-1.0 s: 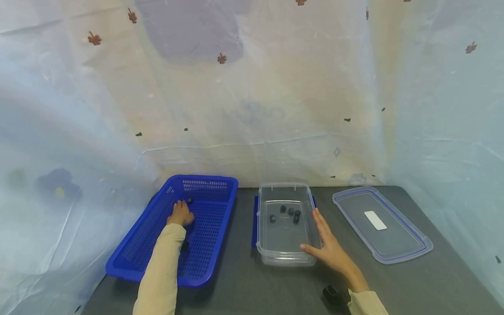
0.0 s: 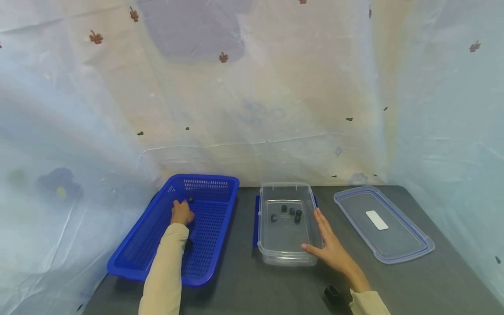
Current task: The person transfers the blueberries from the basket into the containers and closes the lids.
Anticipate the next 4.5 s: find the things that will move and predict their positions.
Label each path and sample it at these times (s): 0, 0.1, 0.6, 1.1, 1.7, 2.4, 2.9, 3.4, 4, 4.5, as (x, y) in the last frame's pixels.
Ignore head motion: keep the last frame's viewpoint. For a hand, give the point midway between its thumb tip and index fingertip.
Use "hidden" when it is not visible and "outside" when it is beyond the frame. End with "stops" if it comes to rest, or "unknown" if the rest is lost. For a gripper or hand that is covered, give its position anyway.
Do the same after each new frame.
blueberry: hidden hidden hidden (190, 201) (199, 195) (212, 184) (228, 181) (247, 180) (272, 174) (285, 181)
left hand: (183, 211) (183, 211) (184, 211) (185, 204) (194, 196) (208, 187) (225, 184) (244, 183) (270, 176) (284, 183)

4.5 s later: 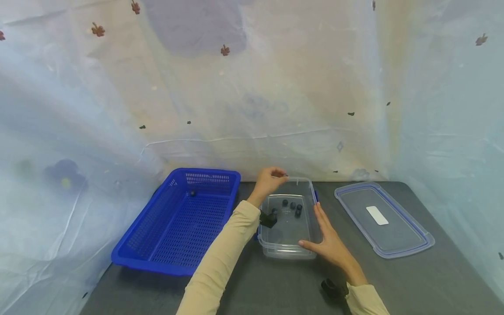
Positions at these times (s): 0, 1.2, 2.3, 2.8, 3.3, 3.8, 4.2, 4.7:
blueberry: (286, 176) (295, 201) hidden (291, 211) stops
left hand: (285, 178) (292, 203) (289, 211) (289, 205) (290, 190) (280, 175) (268, 170) (238, 166)

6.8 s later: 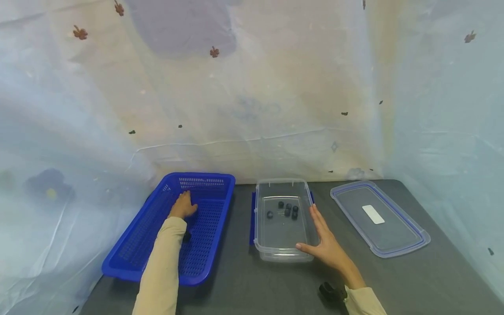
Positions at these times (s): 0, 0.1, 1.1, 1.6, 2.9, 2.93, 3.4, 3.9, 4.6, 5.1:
blueberry: hidden hidden hidden hidden (190, 198) (191, 198) (196, 190) (204, 184) (218, 181) (237, 181)
left hand: (187, 199) (187, 200) (187, 203) (185, 202) (186, 200) (187, 199) (192, 191) (200, 185) (214, 183) (234, 183)

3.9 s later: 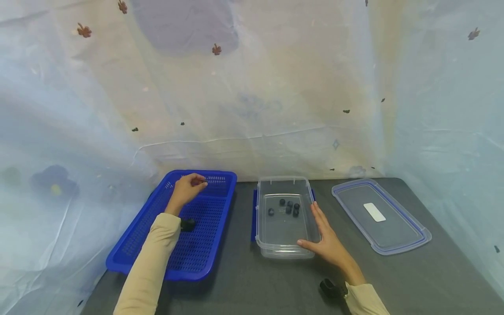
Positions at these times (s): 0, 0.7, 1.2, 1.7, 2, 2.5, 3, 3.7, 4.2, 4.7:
blueberry: (206, 181) (219, 179) (238, 179) (262, 177) (273, 175) (284, 182) (288, 192) (292, 206) stops
left hand: (201, 183) (216, 181) (235, 181) (258, 178) (270, 176) (280, 183) (286, 193) (289, 205) stops

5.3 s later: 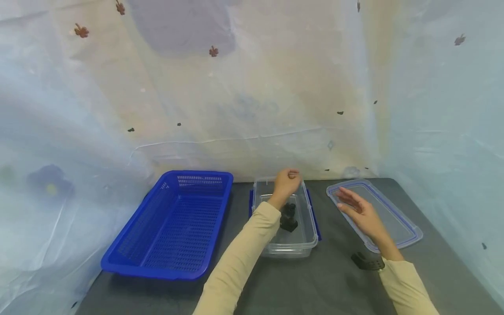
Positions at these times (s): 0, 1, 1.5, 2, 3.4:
clear lid with blue trim: (374, 214) (373, 216) (372, 216) (372, 212) (316, 193)
left hand: (298, 176) (355, 225) (355, 230) (351, 225) (283, 202)
right hand: (338, 198) (408, 218) (404, 227) unknown

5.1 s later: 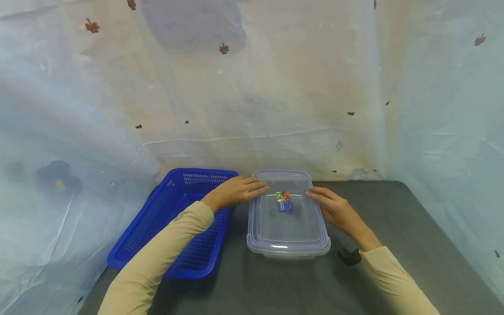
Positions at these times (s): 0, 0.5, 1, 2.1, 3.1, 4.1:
left hand: (256, 191) (263, 190) (265, 190) (257, 180) (261, 213) (262, 213)
right hand: (311, 201) (308, 200) (307, 199) (316, 204) (315, 217) (316, 211)

